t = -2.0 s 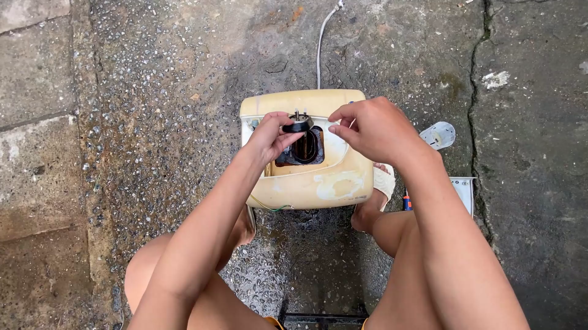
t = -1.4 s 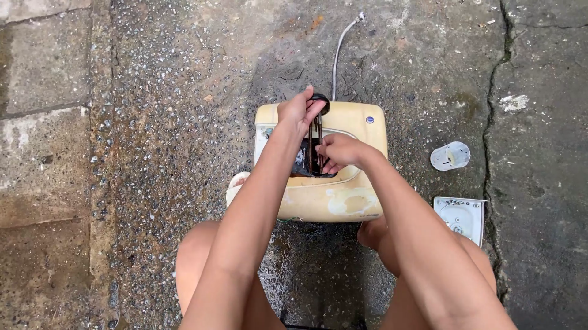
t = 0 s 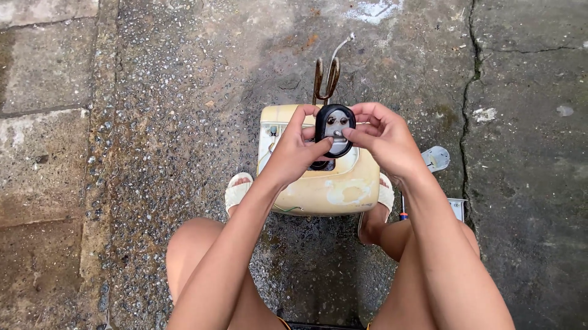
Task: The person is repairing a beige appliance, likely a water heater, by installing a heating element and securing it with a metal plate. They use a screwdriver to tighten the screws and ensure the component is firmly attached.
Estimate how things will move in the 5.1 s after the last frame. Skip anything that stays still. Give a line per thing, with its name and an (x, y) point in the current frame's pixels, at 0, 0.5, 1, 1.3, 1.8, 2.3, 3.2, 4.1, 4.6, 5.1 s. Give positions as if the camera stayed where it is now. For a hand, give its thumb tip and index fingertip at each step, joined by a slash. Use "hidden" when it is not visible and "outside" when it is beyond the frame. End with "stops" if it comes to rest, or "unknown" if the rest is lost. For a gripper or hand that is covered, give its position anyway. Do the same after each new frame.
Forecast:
rusty heating element with metal flange: (329, 103) (329, 86) (320, 90) (325, 93) (320, 91) (294, 86) (246, 94) (360, 117) (305, 147) (317, 144)
black rubber gasket ring: (335, 130) (330, 117) (325, 124) (326, 127) (324, 117) (317, 110) (340, 158) stops
left hand: (334, 142)/(326, 116) (323, 130)/(324, 101) (316, 133)/(318, 99) (317, 135)/(321, 107) (320, 124)/(312, 101) (315, 121)/(303, 101) (277, 93)/(261, 88) (360, 123)/(367, 120) (300, 133)/(301, 126) (313, 128)/(313, 126)
right hand: (348, 132)/(352, 111) (347, 121)/(352, 101) (335, 129)/(341, 104) (336, 132)/(348, 110) (334, 136)/(341, 117) (332, 123)/(339, 109) (349, 152)/(349, 144) (463, 211)/(464, 210) (447, 207)/(450, 208) (447, 209)/(450, 209)

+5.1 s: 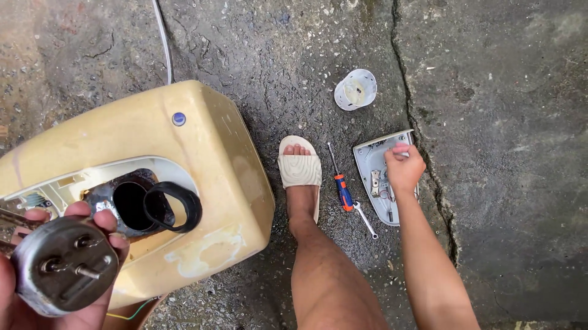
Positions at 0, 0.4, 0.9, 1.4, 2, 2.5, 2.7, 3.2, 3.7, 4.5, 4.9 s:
rusty heating element with metal flange: (57, 262) (53, 266) outside outside outside outside outside outside outside outside outside
silver combination wrench: (366, 220) (363, 215) (353, 225) hidden hidden hidden hidden hidden hidden hidden hidden
left hand: outside/(37, 217) outside/(34, 220) outside outside outside outside outside unknown
right hand: (389, 152)/(392, 151) (366, 221)/(368, 220) (363, 220)/(365, 220) (290, 215)/(299, 217) (206, 214)/(208, 210) outside outside outside outside outside outside

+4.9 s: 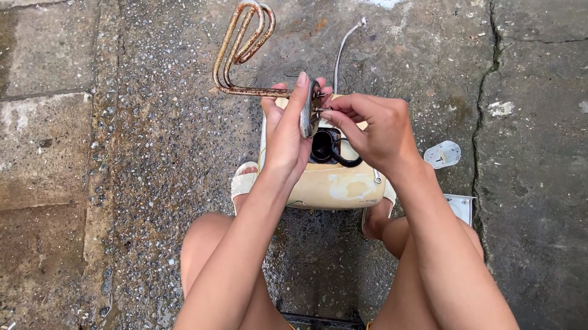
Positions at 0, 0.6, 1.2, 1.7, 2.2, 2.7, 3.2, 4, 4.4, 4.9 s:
left hand: (301, 79)/(286, 84) (308, 74)/(290, 79) (315, 78)/(292, 78) (312, 78)/(291, 77) (313, 78)/(291, 76) (314, 81)/(292, 76) (315, 80)/(291, 75) (316, 81)/(292, 76) (319, 83)/(293, 76) (313, 82)/(290, 78)
right hand: (327, 110)/(327, 107) (338, 118)/(336, 103) (339, 110)/(336, 107) (335, 114)/(335, 103) (335, 117)/(329, 104) (338, 103)/(332, 118) (336, 114)/(333, 99) (337, 111)/(330, 110) (338, 106)/(332, 119) (333, 128)/(332, 104)

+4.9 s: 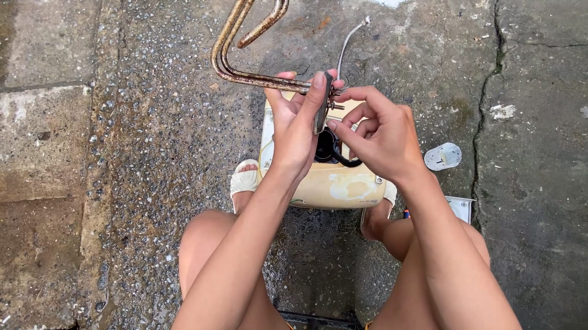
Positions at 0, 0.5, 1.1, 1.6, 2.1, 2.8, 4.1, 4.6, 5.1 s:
rusty heating element with metal flange: (264, 80) (261, 80) (261, 80) (260, 84) (264, 79) (316, 124) (319, 127) (326, 127) (328, 136)
black rubber gasket ring: (347, 155) (347, 155) (347, 155) (347, 155) hidden hidden (415, 104) stops
left hand: (316, 79)/(293, 75) (316, 79)/(292, 74) (316, 79)/(291, 74) (316, 83)/(289, 77) (325, 80)/(292, 70) (317, 124)/(316, 124) (323, 80)/(315, 84) (334, 82)/(324, 85) (325, 124)/(310, 118)
right hand: (336, 126)/(336, 102) (335, 125)/(333, 110) (336, 122)/(331, 103) (333, 110)/(330, 103) (335, 110)/(332, 106) (330, 124)/(328, 124) (409, 133)/(409, 121) stops

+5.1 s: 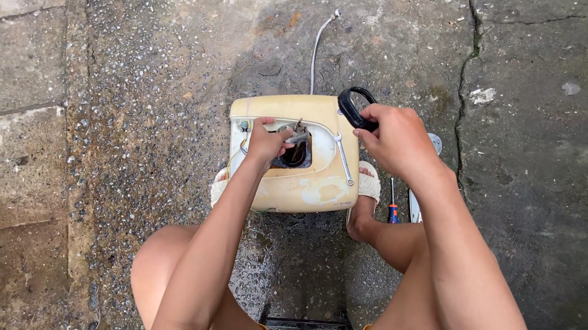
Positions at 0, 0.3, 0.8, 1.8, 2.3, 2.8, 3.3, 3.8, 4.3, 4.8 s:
rusty heating element with metal flange: (296, 140) (289, 150) (291, 149) (286, 153) hidden hidden hidden hidden hidden hidden
black rubber gasket ring: (358, 109) (343, 110) (331, 124) (293, 153) (297, 149) (289, 147) (289, 148) (293, 152) stops
left hand: (290, 129)/(276, 124) (282, 144)/(284, 136) (288, 147)/(279, 149) (282, 144)/(288, 146) (275, 147)/(286, 150) (289, 151)/(283, 152) (289, 152)/(279, 153) (283, 146)/(277, 148) (284, 133)/(282, 142) (280, 153)/(284, 141)
right hand: (363, 134)/(362, 120) (347, 136)/(346, 122) (333, 139)/(336, 123) (295, 149)/(294, 143) (311, 141)/(301, 139) (300, 150)/(304, 148) (300, 147)/(302, 139) (300, 151)/(305, 146) (305, 147)/(308, 143) (307, 144)/(305, 145)

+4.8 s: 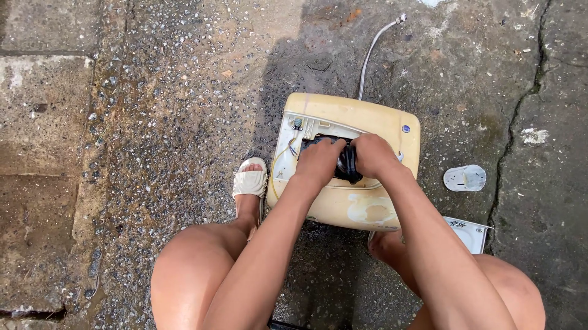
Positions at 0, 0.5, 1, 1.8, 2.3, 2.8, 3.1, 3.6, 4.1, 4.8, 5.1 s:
rusty heating element with metal flange: hidden (338, 152) (344, 154) hidden hidden hidden hidden hidden hidden (346, 165) hidden
black rubber gasket ring: (348, 163) (351, 163) (362, 159) (351, 164) (356, 165) (351, 167) (344, 166) (346, 167) (349, 168) (347, 160) (345, 158)
left hand: (331, 161)/(339, 149) (339, 159)/(329, 155) (345, 159)/(335, 161) (338, 161)/(336, 166) (342, 164)/(341, 169) (334, 147)/(330, 149) (334, 156)/(333, 149) (336, 154)/(343, 150) (339, 151)/(344, 155) (333, 153)/(339, 159) (332, 153)/(332, 160)
right hand: (362, 157)/(357, 157) (359, 157)/(351, 156) (373, 154)/(368, 146) (360, 152)/(355, 155) (364, 153)/(354, 153) (361, 155)/(353, 150) (358, 159)/(351, 158) (354, 162)/(349, 160) (354, 165)/(351, 163) (352, 160)/(362, 148) (357, 166)/(354, 157)

